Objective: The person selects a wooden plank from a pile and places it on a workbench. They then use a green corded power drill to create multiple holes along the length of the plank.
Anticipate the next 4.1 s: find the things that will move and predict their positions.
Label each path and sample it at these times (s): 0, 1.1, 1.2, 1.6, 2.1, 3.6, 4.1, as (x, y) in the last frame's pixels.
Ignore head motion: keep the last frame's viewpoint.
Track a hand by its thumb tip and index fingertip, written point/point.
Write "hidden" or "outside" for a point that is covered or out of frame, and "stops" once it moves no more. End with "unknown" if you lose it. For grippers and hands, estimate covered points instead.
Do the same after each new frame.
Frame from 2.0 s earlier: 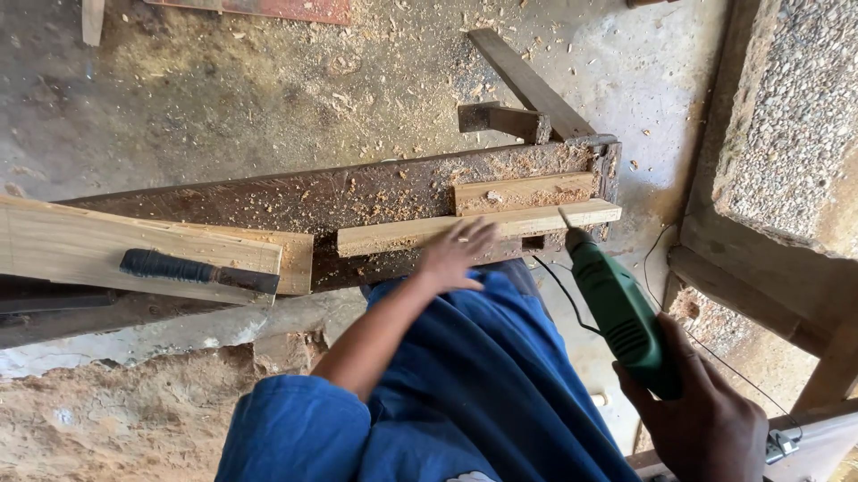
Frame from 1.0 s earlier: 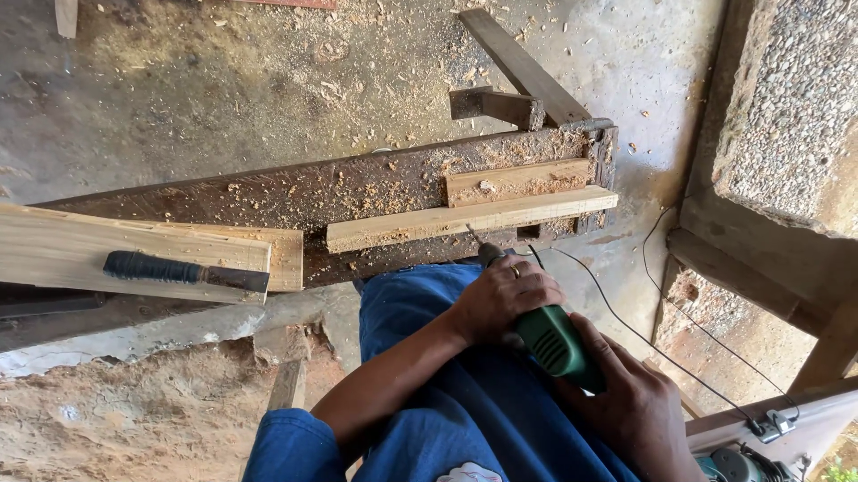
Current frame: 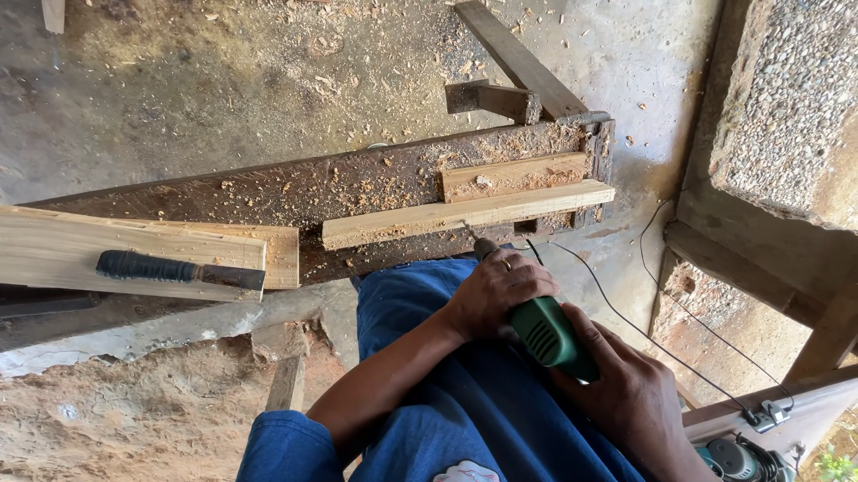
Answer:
left hand: (537, 338)/(553, 291) (537, 308)/(551, 290) (538, 305)/(549, 288) (537, 307)/(548, 291) (530, 305)/(536, 287) (540, 319)/(551, 292) (539, 318)/(551, 288)
right hand: (550, 369)/(563, 307) (562, 365)/(565, 303) (556, 364)/(565, 300) (555, 369)/(561, 303) (541, 362)/(549, 293) (566, 371)/(568, 301) (559, 369)/(563, 298)

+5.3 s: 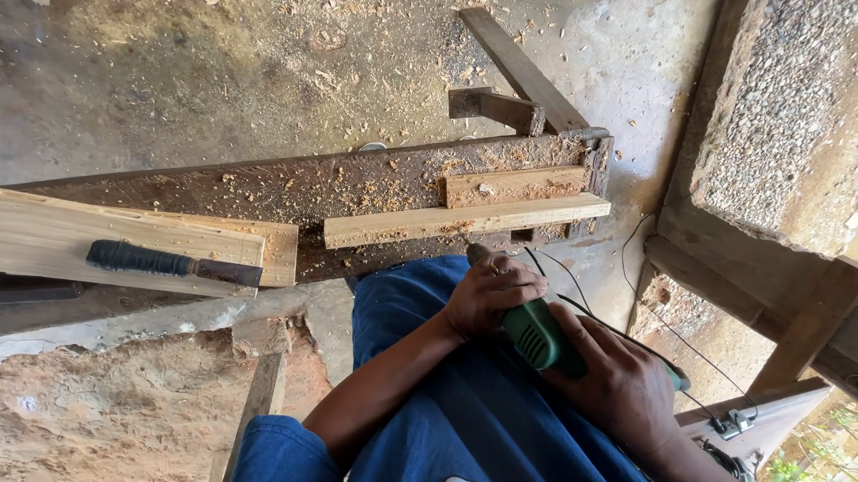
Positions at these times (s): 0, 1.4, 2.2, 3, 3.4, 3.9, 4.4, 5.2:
green corded power drill: (528, 323) (527, 328) (592, 331) (531, 332) (532, 330) (534, 326) (526, 329) (518, 322)
left hand: (531, 312)/(540, 294) (533, 318)/(543, 299) (419, 280)/(396, 228) (522, 351)/(543, 303) (524, 348)/(546, 299) (539, 343)/(545, 294) (528, 322)/(536, 297) (524, 311)/(529, 292)
right hand: (544, 372)/(553, 304) (548, 380)/(558, 313) (597, 380)/(630, 333) (542, 379)/(559, 320) (547, 376)/(563, 317) (547, 373)/(560, 308) (537, 376)/(550, 313) (530, 367)/(543, 307)

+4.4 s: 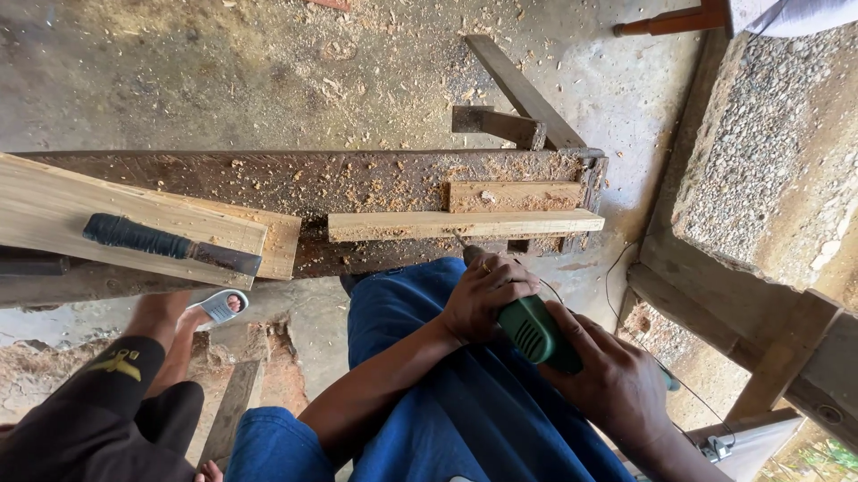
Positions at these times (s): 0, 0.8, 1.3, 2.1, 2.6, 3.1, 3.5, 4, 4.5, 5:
green corded power drill: (527, 320) (518, 314) (517, 313) (593, 322) (668, 319) (586, 301) (566, 305) (564, 290) (569, 287) (563, 283)
left hand: (529, 313)/(535, 287) (524, 303)/(528, 284) (521, 310)/(525, 280) (584, 341)/(597, 294) (428, 251)/(414, 201) (565, 330)/(581, 246) (572, 335)/(595, 285) (573, 318)/(592, 265) (576, 313)/(593, 257) (572, 301)/(580, 257)
right hand: (539, 367)/(550, 303) (532, 358)/(543, 298) (530, 353)/(538, 290) (594, 377)/(621, 315) (665, 360)/(685, 345) (589, 346)/(623, 296) (582, 352)/(598, 285) (574, 333)/(592, 264) (574, 328)/(588, 258) (572, 325)/(582, 255)

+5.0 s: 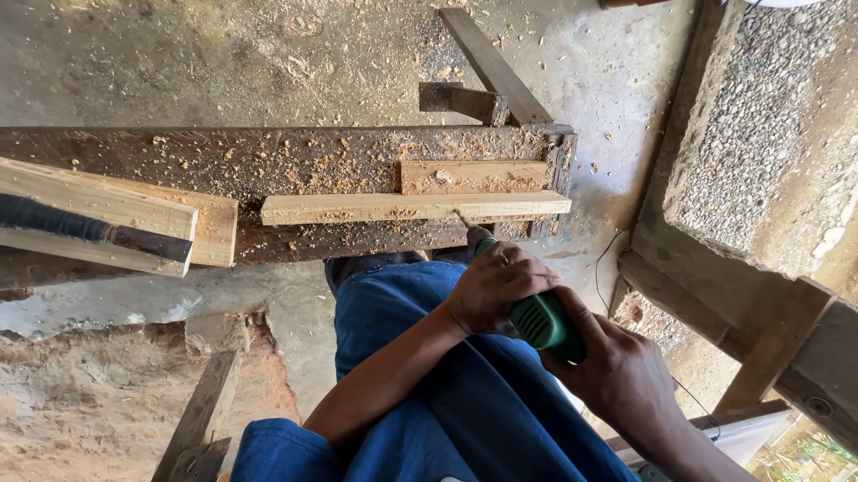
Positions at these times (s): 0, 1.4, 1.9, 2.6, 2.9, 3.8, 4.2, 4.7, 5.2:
green corded power drill: (534, 311) (530, 305) (531, 308) (615, 313) (555, 309) (562, 305) (562, 302) (560, 302) (553, 303)
left hand: (542, 331)/(553, 283) (538, 296)/(539, 276) (540, 302)/(546, 284) (408, 249)/(384, 205) (523, 328)/(520, 246) (572, 332)/(577, 280) (570, 329)/(574, 276) (567, 306)/(571, 276) (558, 300)/(565, 277)
right hand: (540, 356)/(555, 283) (541, 342)/(545, 276) (541, 351)/(552, 284) (613, 360)/(655, 310) (572, 360)/(590, 301) (568, 351)/(588, 289) (572, 343)/(586, 287) (565, 345)/(583, 287) (563, 343)/(576, 287)

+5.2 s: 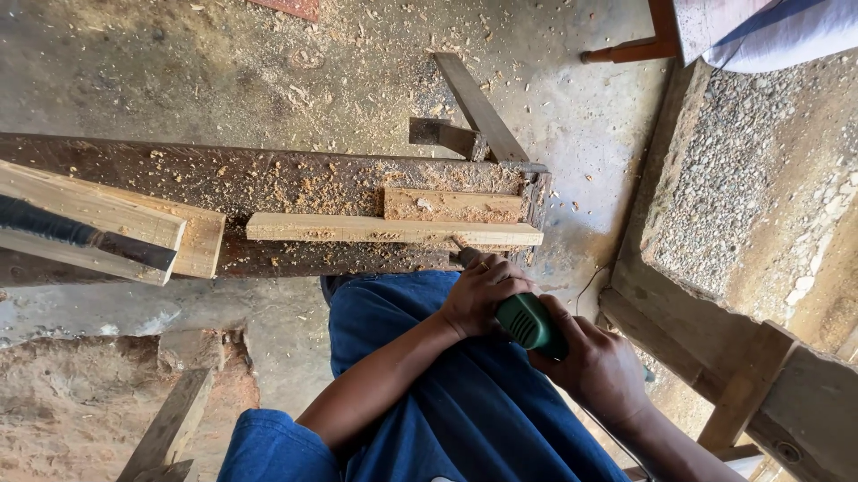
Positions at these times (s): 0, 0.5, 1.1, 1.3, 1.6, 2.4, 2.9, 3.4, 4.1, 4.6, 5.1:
green corded power drill: (520, 313) (516, 312) (536, 318) (527, 316) (524, 314) (515, 311) (512, 313) (515, 308) (515, 318) (512, 375) (557, 365)
left hand: (526, 310)/(532, 287) (525, 312)/(526, 284) (540, 337)/(547, 288) (527, 342)/(540, 286) (527, 327)/(537, 283) (520, 333)/(528, 281) (518, 327)/(525, 282) (523, 319)/(526, 276) (519, 306)/(525, 287) (509, 378)/(521, 343) (514, 342)/(501, 288)
right hand: (530, 353)/(541, 297) (530, 355)/(537, 293) (551, 364)/(561, 295) (550, 361)/(556, 297) (545, 358)/(551, 293) (531, 355)/(542, 291) (529, 357)/(535, 288) (527, 348)/(534, 287) (528, 357)/(537, 296) (534, 414)/(528, 348) unknown

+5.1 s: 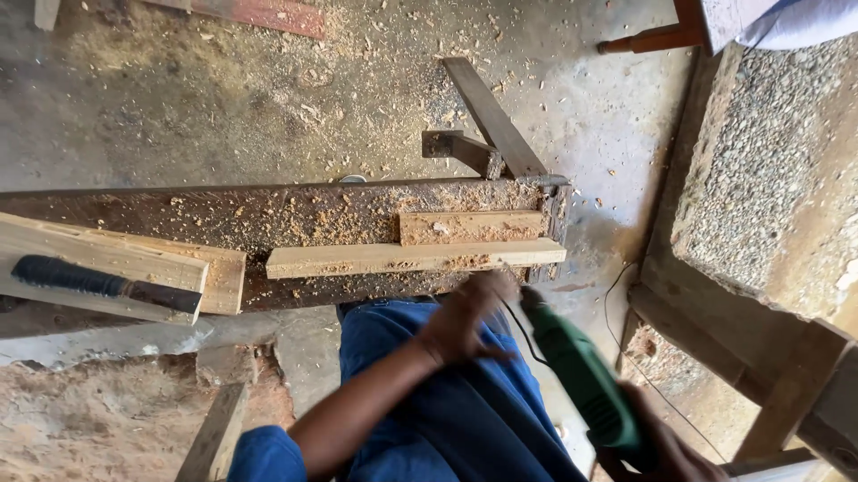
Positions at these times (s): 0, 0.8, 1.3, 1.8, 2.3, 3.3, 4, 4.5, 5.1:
green corded power drill: (554, 364) (629, 347) (543, 342) (543, 333) (540, 330) (539, 334) (537, 335) (542, 347) (569, 443)
left hand: (511, 341)/(498, 286) (357, 273)/(290, 253) (546, 357)/(563, 312) (552, 341)/(562, 304) (556, 336)/(560, 300) (553, 327)/(549, 303) (541, 324)/(544, 305) (544, 356)/(556, 322) (395, 290)/(416, 255)

